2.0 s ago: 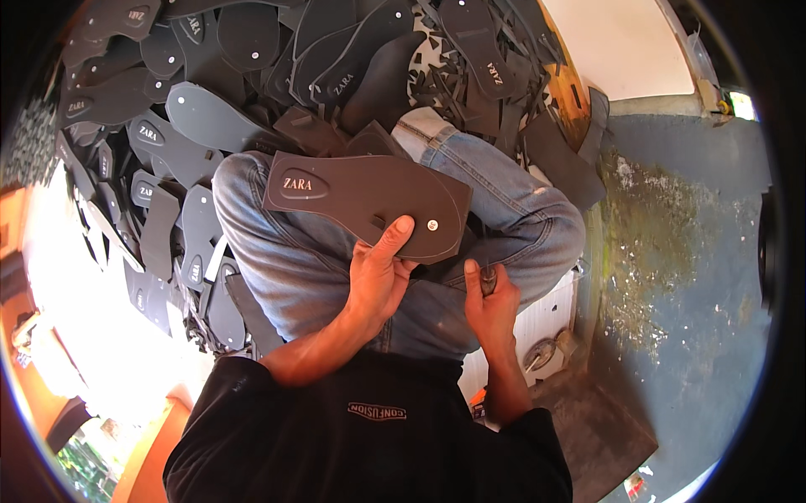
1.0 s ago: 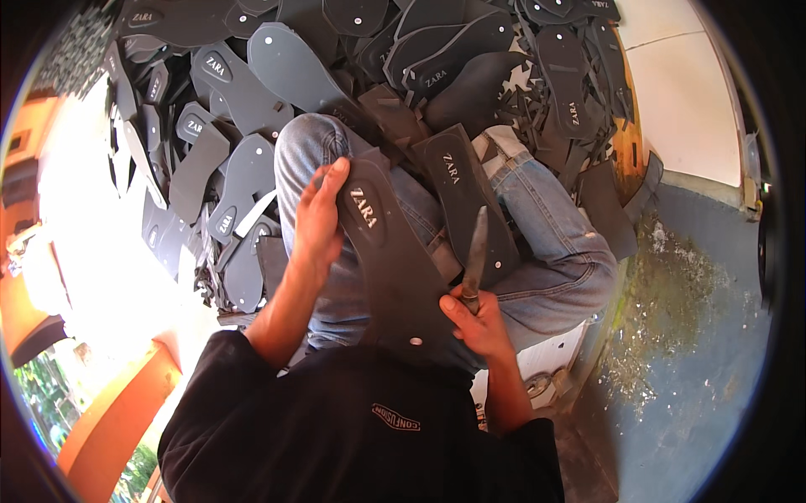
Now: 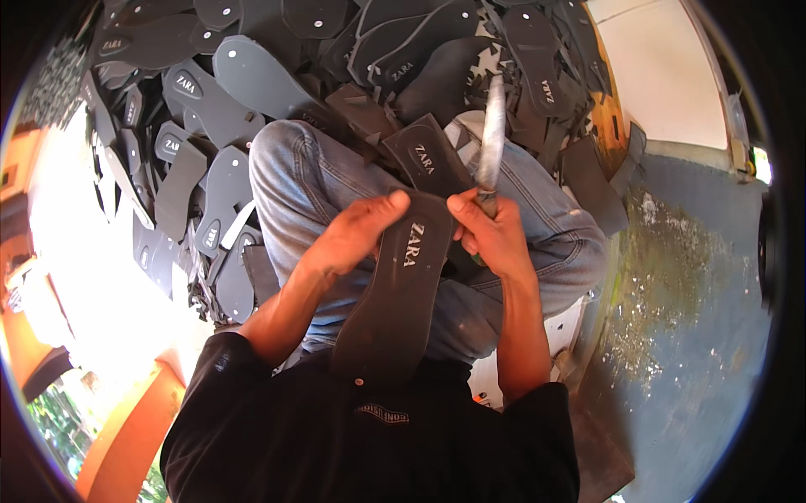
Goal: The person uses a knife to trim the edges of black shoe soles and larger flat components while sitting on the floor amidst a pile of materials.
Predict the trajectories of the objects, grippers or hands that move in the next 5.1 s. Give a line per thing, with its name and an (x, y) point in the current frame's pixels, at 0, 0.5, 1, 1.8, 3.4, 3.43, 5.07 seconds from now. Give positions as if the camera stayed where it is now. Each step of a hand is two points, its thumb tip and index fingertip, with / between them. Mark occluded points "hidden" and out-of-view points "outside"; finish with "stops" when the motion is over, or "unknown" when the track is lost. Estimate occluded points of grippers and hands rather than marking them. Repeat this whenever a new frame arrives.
black ZARA shoe sole: (397, 289) (431, 136) (418, 200) (404, 210) (404, 177) (404, 178) hidden
knife with worn brown handle: (490, 157) (571, 208) (504, 267) (495, 226) (487, 221) (486, 227) (415, 216)
knife with black handle: (234, 230) (234, 230) (234, 230) (234, 230) (234, 230) (234, 230) (215, 255)
left hand: (399, 192)/(417, 215) (463, 251)/(467, 210) (459, 217)/(460, 207) (443, 232)/(446, 219) (452, 177)/(450, 171) (451, 178)/(450, 171) (223, 272)/(211, 262)
right hand: (456, 201)/(455, 213) (515, 212)/(511, 228) (490, 274)/(497, 296) (480, 226)/(484, 241) (475, 232)/(479, 239) (474, 237)/(477, 245) (419, 251)/(429, 241)

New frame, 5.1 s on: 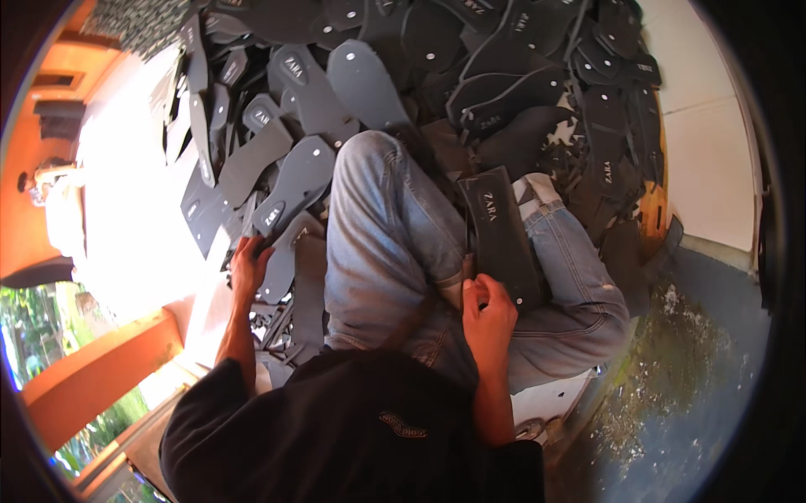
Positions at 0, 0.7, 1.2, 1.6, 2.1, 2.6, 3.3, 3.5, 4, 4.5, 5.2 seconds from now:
knife with worn brown handle: (469, 254) (466, 253) (479, 249) (479, 256) (445, 226) (439, 204) (487, 220) (457, 201) (443, 193) (425, 194) (478, 232)
knife with black handle: (267, 233) (544, 251) (516, 238) (518, 234) (501, 228) (520, 237) (492, 217) (516, 230) (526, 241) (516, 242) (490, 230)
left hand: (269, 252)/(261, 238) (457, 284)/(451, 266) (483, 274)/(469, 262) (474, 267)/(478, 272) (431, 241)/(437, 232) (420, 238)/(421, 228) (440, 237)/(435, 220) (429, 229)/(424, 216) (432, 224)/(426, 209) (422, 220)/(414, 200) (435, 235)/(436, 235)
right hand: (464, 285)/(474, 280) (511, 276)/(506, 275) (492, 272)/(492, 270) (491, 271)/(482, 264) (501, 276)/(492, 266) (515, 267)/(510, 268) (506, 262)/(496, 268) (508, 265)/(500, 268) (518, 266)/(506, 271) (510, 270)/(499, 277) (511, 273)/(508, 271)

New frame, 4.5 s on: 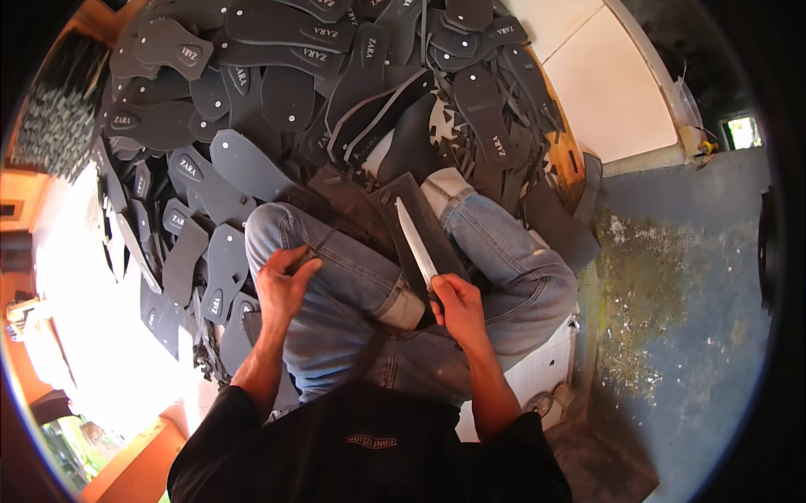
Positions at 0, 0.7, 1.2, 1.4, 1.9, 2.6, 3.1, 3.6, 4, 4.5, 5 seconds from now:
black ZARA shoe sole: (424, 241) (424, 241) (424, 241) (424, 241) (424, 241) (424, 241) (424, 241) (424, 241) (424, 241) (383, 243) (371, 340)
knife with worn brown handle: (321, 243) (379, 257) (380, 251) (389, 233) (405, 246) (378, 251) (388, 248) (223, 268) (235, 282) stops
knife with black handle: (419, 251) (391, 251) (396, 248) (393, 240) (400, 231) (431, 241) (419, 237) (476, 236) (501, 262) (535, 267) (456, 211)
left hand: (331, 265)/(320, 249) (345, 274)/(350, 273) (344, 268)/(346, 262) (354, 264)/(346, 253) (373, 271)/(366, 258) (363, 273)/(358, 263) (365, 275)/(362, 266) (232, 283)/(225, 279) (367, 272)/(363, 257) (377, 261)/(374, 247) (337, 253)/(365, 262)
right hand: (429, 278)/(423, 288) (427, 281)/(427, 280) (432, 271)/(431, 274) (423, 272)/(421, 276) (426, 266)/(420, 273) (443, 271)/(438, 278) (435, 271)/(433, 273) (475, 275)/(473, 276) (485, 303)/(497, 291) (479, 297)/(482, 289) (417, 272)/(414, 265)

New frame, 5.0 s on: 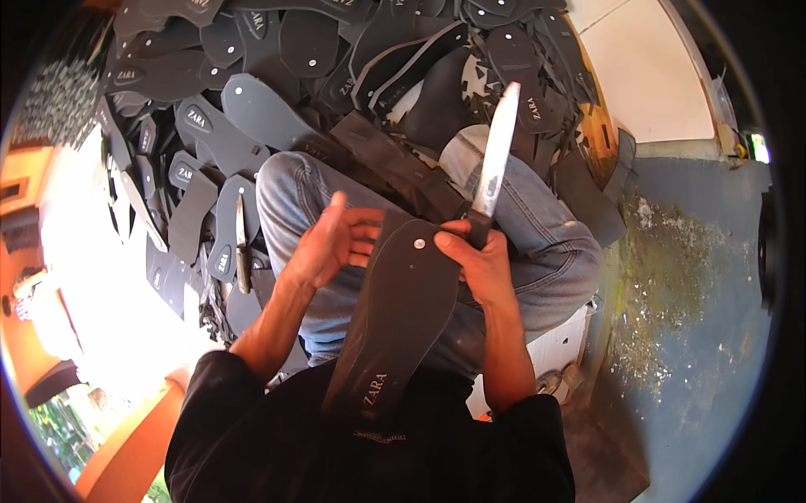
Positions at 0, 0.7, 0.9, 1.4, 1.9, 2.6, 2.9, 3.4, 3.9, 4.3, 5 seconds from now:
black ZARA shoe sole: (397, 308) (366, 288) (363, 291) (383, 305) (419, 268) (408, 211) (401, 217) (370, 231) (377, 243) (373, 244) (364, 241)
knife with black handle: (491, 170) (443, 280) (443, 285) (453, 272) (566, 174) (484, 285) (475, 297) (492, 239) (470, 321) (456, 336) (449, 314)
left hand: (358, 207)/(386, 219) (356, 224)/(368, 235) (353, 227)/(367, 237) (393, 255)/(399, 253) (381, 204)/(400, 201) (410, 251)/(420, 243) (406, 261)/(415, 251) (386, 282)/(394, 272) (381, 270)/(390, 265) (378, 273)/(386, 268) (374, 279)/(382, 274)
right hand: (444, 233)/(441, 225) (447, 298)/(460, 303) (449, 305)/(461, 312) (447, 277)/(453, 277) (506, 210)/(506, 224) (481, 306)/(490, 325) (475, 316)/(481, 335) (447, 286)/(450, 305) (467, 341)/(479, 349) (459, 358)/(466, 354) (444, 327)/(452, 320)

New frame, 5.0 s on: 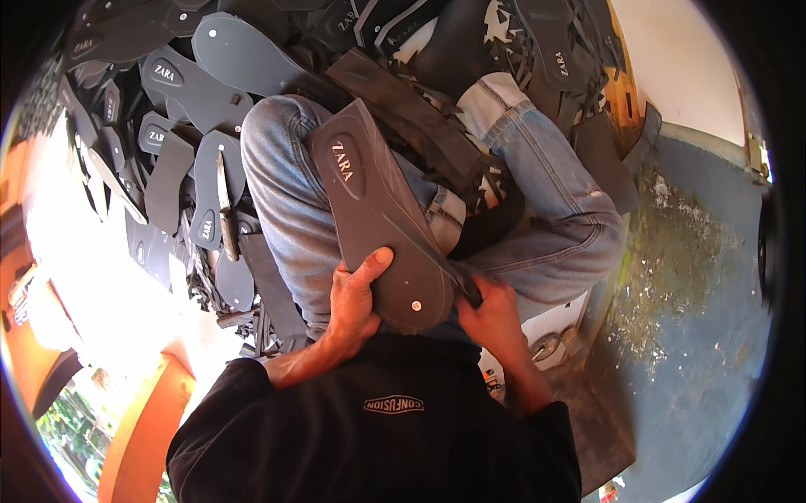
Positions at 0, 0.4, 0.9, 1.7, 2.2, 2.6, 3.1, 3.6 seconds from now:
knife with black handle: (461, 282) (459, 285) (464, 288) (444, 253) (434, 222) (419, 194) (368, 121) (421, 179)
right hand: (456, 297)/(463, 289) (460, 297)/(467, 292) (473, 309)/(482, 309) (446, 273)/(450, 257) (423, 242)/(427, 233) (398, 219)/(409, 215) (389, 171)/(398, 172) (417, 205)/(429, 200)

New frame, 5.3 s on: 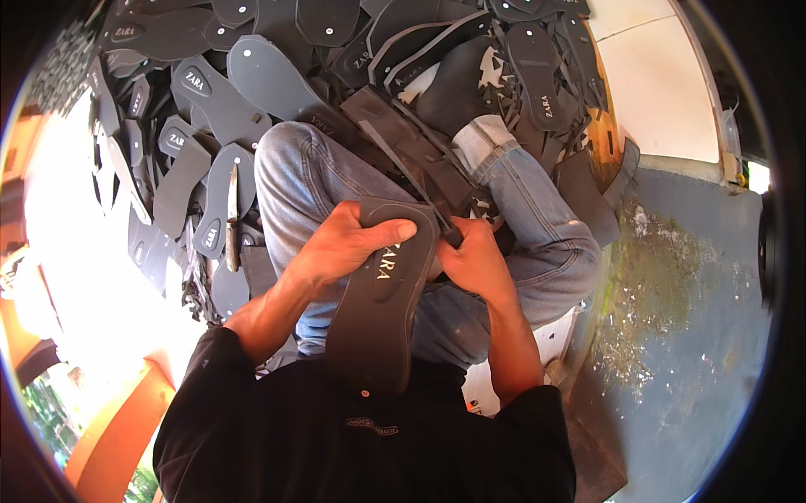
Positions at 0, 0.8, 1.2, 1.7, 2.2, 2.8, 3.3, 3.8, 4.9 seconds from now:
black ZARA shoe sole: (382, 296) (412, 195) (401, 181) (408, 199) (393, 215) (410, 270) (387, 295) (377, 313) (377, 312)
knife with black handle: (416, 185) (600, 170) (543, 229) (488, 270) (510, 212) (474, 122) (439, 273) (435, 339) (408, 311)
left hand: (411, 229)/(411, 225) (408, 188)/(422, 174) (452, 203)/(451, 194) (451, 231)/(452, 213) (437, 253)/(442, 247) (428, 248)/(440, 240) (377, 263)/(386, 257) (369, 280)/(377, 277) (372, 290)/(376, 283)
right hand: (429, 239)/(434, 228) (535, 185)/(526, 197) (501, 247)/(489, 270) (483, 291)/(485, 310) (476, 253)/(465, 259) (461, 199)/(457, 195) (443, 294)/(462, 302) (452, 356)/(463, 353) (425, 334)/(436, 335)

